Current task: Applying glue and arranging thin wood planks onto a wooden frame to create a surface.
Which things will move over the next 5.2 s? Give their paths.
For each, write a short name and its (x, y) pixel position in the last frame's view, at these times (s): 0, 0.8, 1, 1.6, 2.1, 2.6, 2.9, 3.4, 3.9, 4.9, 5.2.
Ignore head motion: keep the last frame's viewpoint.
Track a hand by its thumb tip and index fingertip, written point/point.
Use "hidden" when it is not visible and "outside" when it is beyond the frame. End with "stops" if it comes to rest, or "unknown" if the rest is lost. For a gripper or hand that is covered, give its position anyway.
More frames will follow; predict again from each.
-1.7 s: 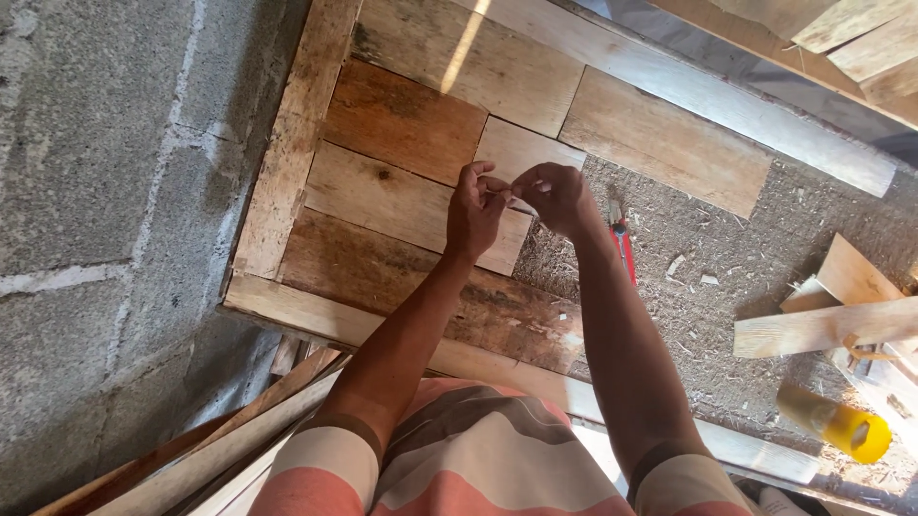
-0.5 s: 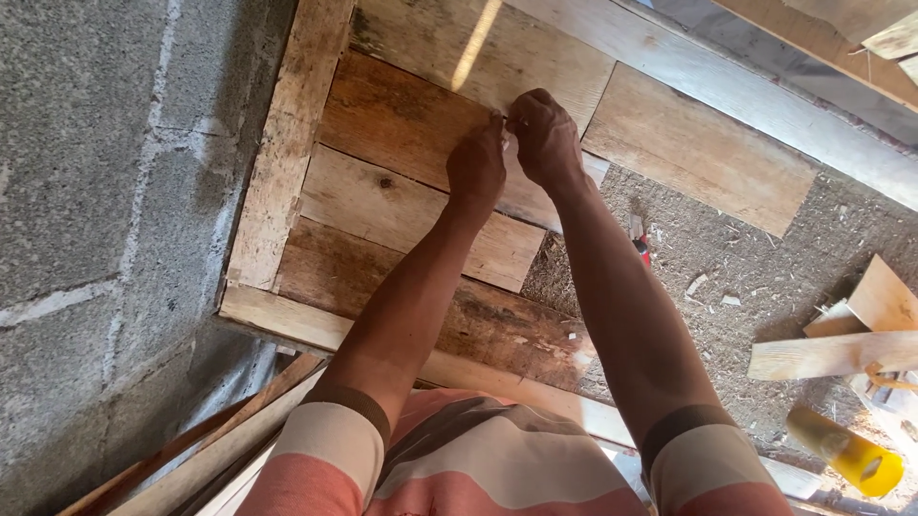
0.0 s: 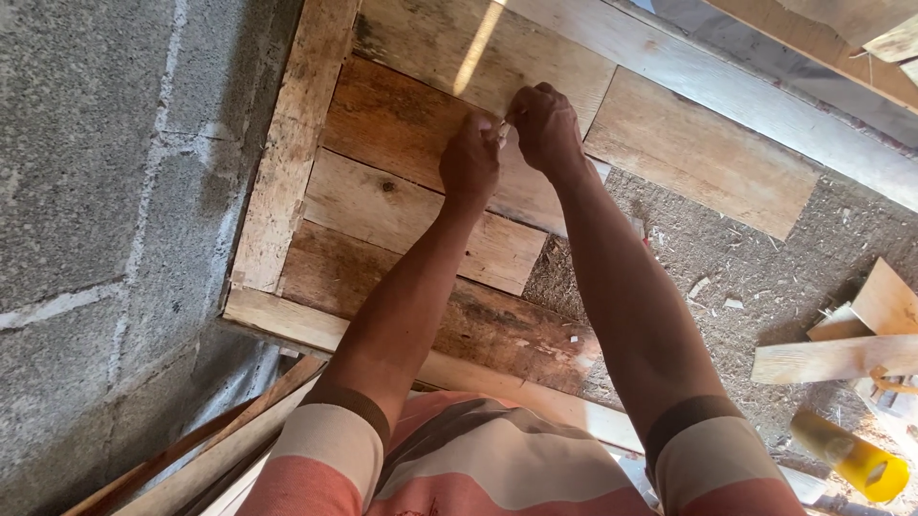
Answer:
red utility knife: (640, 232) (640, 232) (640, 232) (640, 232) (640, 232) (640, 232) (640, 232) (640, 232) (640, 232) (665, 259) (671, 290)
left hand: (499, 134)/(494, 128) (507, 124)/(498, 152) (505, 130)/(498, 149) (499, 136)/(496, 148) (504, 136)/(495, 148) (476, 136)/(469, 125) (473, 149)/(474, 120) (474, 152)/(473, 123) (478, 130)/(469, 116) (480, 137)/(477, 113) (497, 145)/(469, 109)
right hand: (514, 110)/(513, 117) (512, 110)/(513, 114) (509, 113)/(513, 118) (513, 108)/(530, 106) (510, 121)/(534, 105) (500, 111)/(528, 94) (502, 106)/(532, 81) (519, 64)/(534, 74) (484, 153)/(517, 91) (619, 261)/(658, 246) (658, 287)/(666, 274)

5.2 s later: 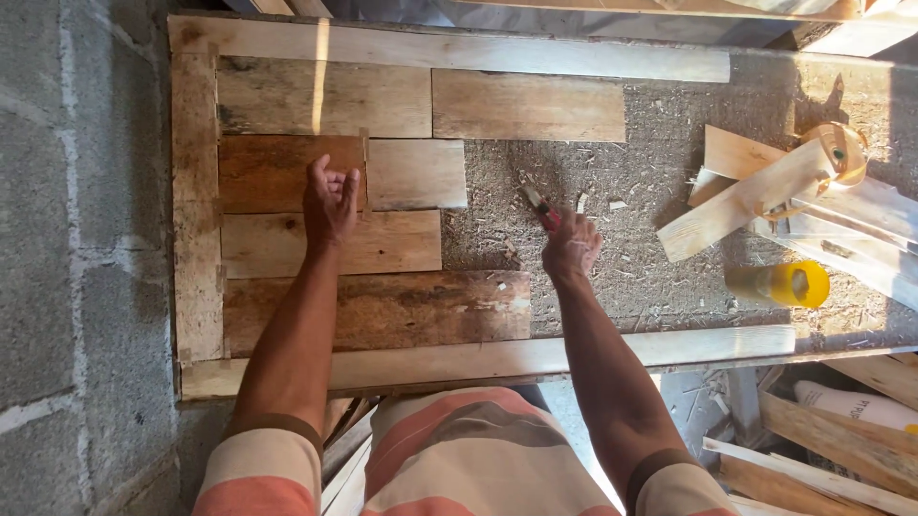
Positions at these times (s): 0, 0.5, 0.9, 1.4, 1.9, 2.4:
red utility knife: (548, 216) (628, 297) (640, 322) (686, 392) (729, 494) (875, 442)
left hand: (356, 169)/(330, 156) (434, 396)/(385, 383) (461, 391)/(423, 376) (465, 410)/(425, 387) (458, 411)/(429, 379) (474, 403)/(432, 388)
right hand: (557, 228)/(557, 215) (604, 292)/(613, 267) (602, 289)/(611, 267) (618, 317)/(629, 300) (624, 391)/(631, 403) (741, 367)/(750, 357)

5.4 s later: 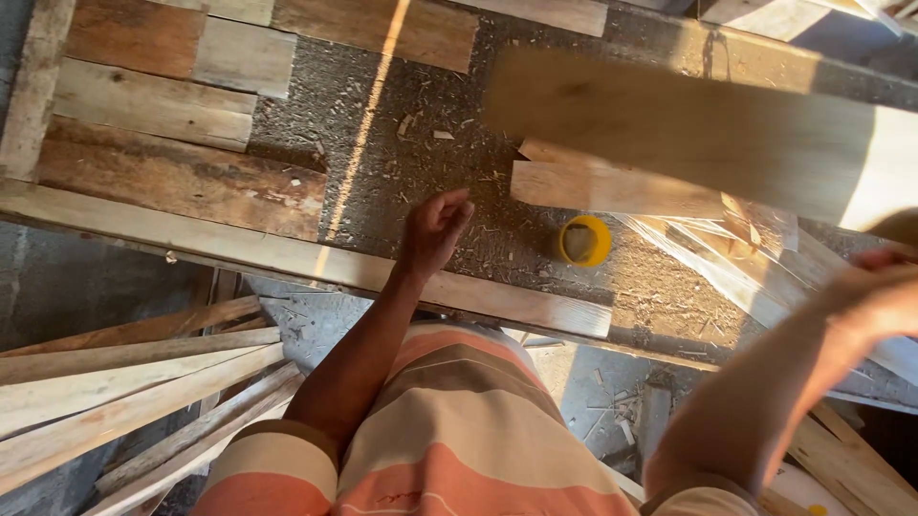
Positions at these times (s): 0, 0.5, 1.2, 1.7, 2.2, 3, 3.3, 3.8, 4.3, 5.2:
red utility knife: hidden (658, 173) (588, 225) (650, 259) (742, 302) (556, 182) (553, 166) (571, 174) (646, 203) (447, 192)
long thin pale wood plank: (703, 132) (461, 119) (326, 101) (340, 134) (323, 137) (253, 141) (235, 146) (230, 156) (259, 149) (400, 149)
yellow plastic bottle: (581, 241) (581, 241) (569, 231) (625, 261) (710, 299) stops
pile of thin wood offcuts: (696, 215) (696, 215) (696, 215) (696, 215) (696, 215) (686, 213) (688, 209) (695, 198) (753, 209) (657, 202)
glue bottle with green tip: (726, 147) (726, 147) (726, 147) (726, 147) (726, 147) (726, 147) (726, 147) (731, 141) (764, 142) (722, 144)
left hand: (467, 207)/(461, 189) (338, 161)/(344, 155) (241, 165)/(245, 154) (255, 184)/(259, 173) (243, 189)/(250, 177) (180, 213)/(189, 201) (163, 229)/(168, 217) (165, 244)/(168, 234) (192, 219)/(198, 217) (323, 171)/(330, 168)
right hand: outside/(907, 231) (630, 153)/(649, 149) (542, 243)/(603, 217) (606, 255)/(650, 260) (695, 289)/(746, 308) (551, 214)/(569, 147) (563, 220)/(555, 127) (601, 205)/(578, 136) (671, 231)/(648, 163) (433, 196)/(437, 177)

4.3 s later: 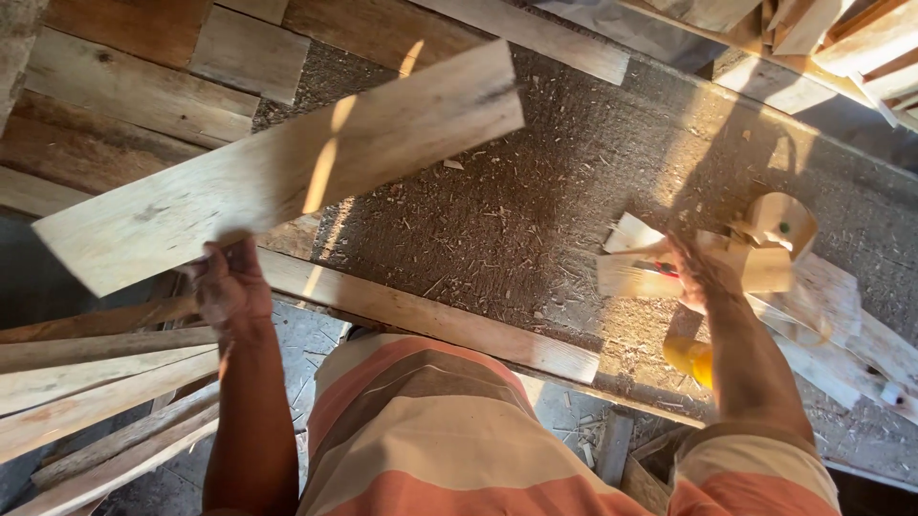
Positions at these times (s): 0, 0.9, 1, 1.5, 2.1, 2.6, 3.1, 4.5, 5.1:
red utility knife: (664, 268) (481, 239) (482, 241) (525, 244) (514, 209) (504, 186) (501, 183) (484, 179) (482, 177)
long thin pale wood plank: (287, 169) (448, 188) (454, 195) (479, 206) (490, 164) (478, 142) (472, 142) (448, 144) (451, 146)
pile of thin wood offcuts: (767, 294) (682, 277) stops
glue bottle with green tip: (780, 226) (739, 224) stops
left hand: (205, 240)/(210, 237) (347, 194)/(353, 191) (354, 201)/(360, 197) (323, 207)/(326, 207) (294, 156)/(293, 148) (270, 116)/(291, 91) (282, 110)/(302, 93) (283, 112)/(290, 90) (285, 105)/(296, 97)
right hand: (685, 300)/(672, 231) (464, 241)/(470, 221) (460, 240)/(468, 224) (487, 234)/(500, 236) (483, 190)/(501, 187) (477, 168)/(498, 174) (474, 166)/(489, 177) (456, 174)/(455, 182) (454, 175)/(455, 183)

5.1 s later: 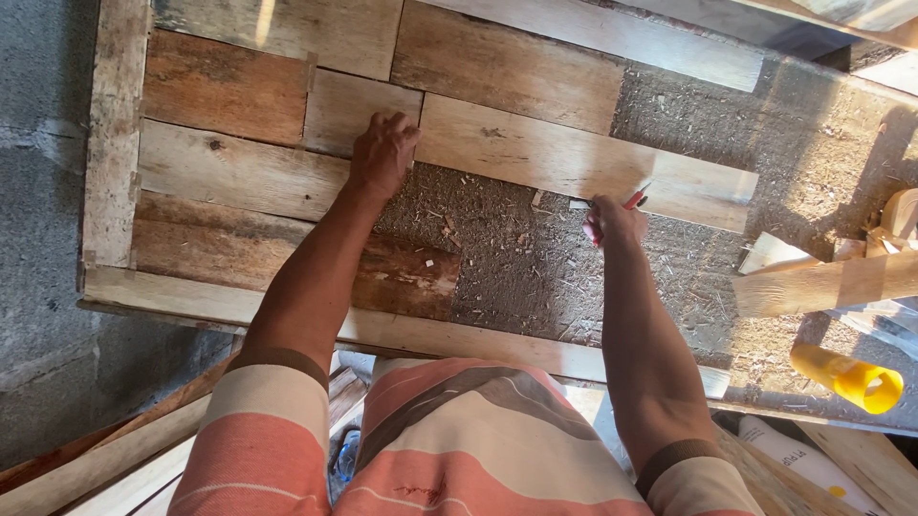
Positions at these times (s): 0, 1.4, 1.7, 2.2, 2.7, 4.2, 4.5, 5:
red utility knife: (634, 201) (618, 281) (632, 289) (648, 223) (646, 181) (639, 180) (638, 189) (636, 202)
long thin pale wood plank: (585, 162) (581, 160) (581, 160) (568, 165) (567, 166) (563, 160) stops
left hand: (406, 143)/(416, 132) (421, 139)/(417, 106) (528, 164)/(529, 153) (593, 194)/(622, 174) (588, 192)/(622, 171) (592, 187)/(620, 159) stops
right hand: (597, 198)/(599, 208) (606, 268)/(604, 276) (621, 288)/(619, 291) (642, 239)/(655, 216) (637, 214)/(657, 173) (641, 203)/(641, 178) (643, 209)/(642, 184) (637, 225)/(639, 199)

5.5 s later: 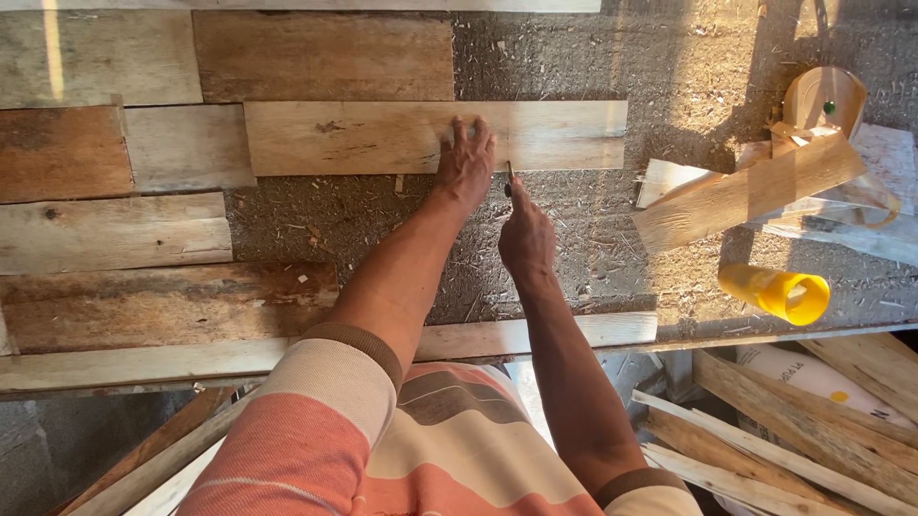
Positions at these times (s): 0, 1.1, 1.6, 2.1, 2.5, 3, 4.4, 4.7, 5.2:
red utility knife: (512, 186) (516, 152) (512, 128) (512, 130) (512, 131) (511, 130) (512, 174) (509, 189) (511, 215)
right hand: (521, 207)/(514, 181) (519, 173)/(522, 145) (515, 159)/(523, 121) (513, 160)/(523, 121) (512, 162)/(523, 122) (511, 159)/(521, 122) (520, 188)/(514, 171) (516, 207)/(511, 187) (516, 235)/(516, 212)

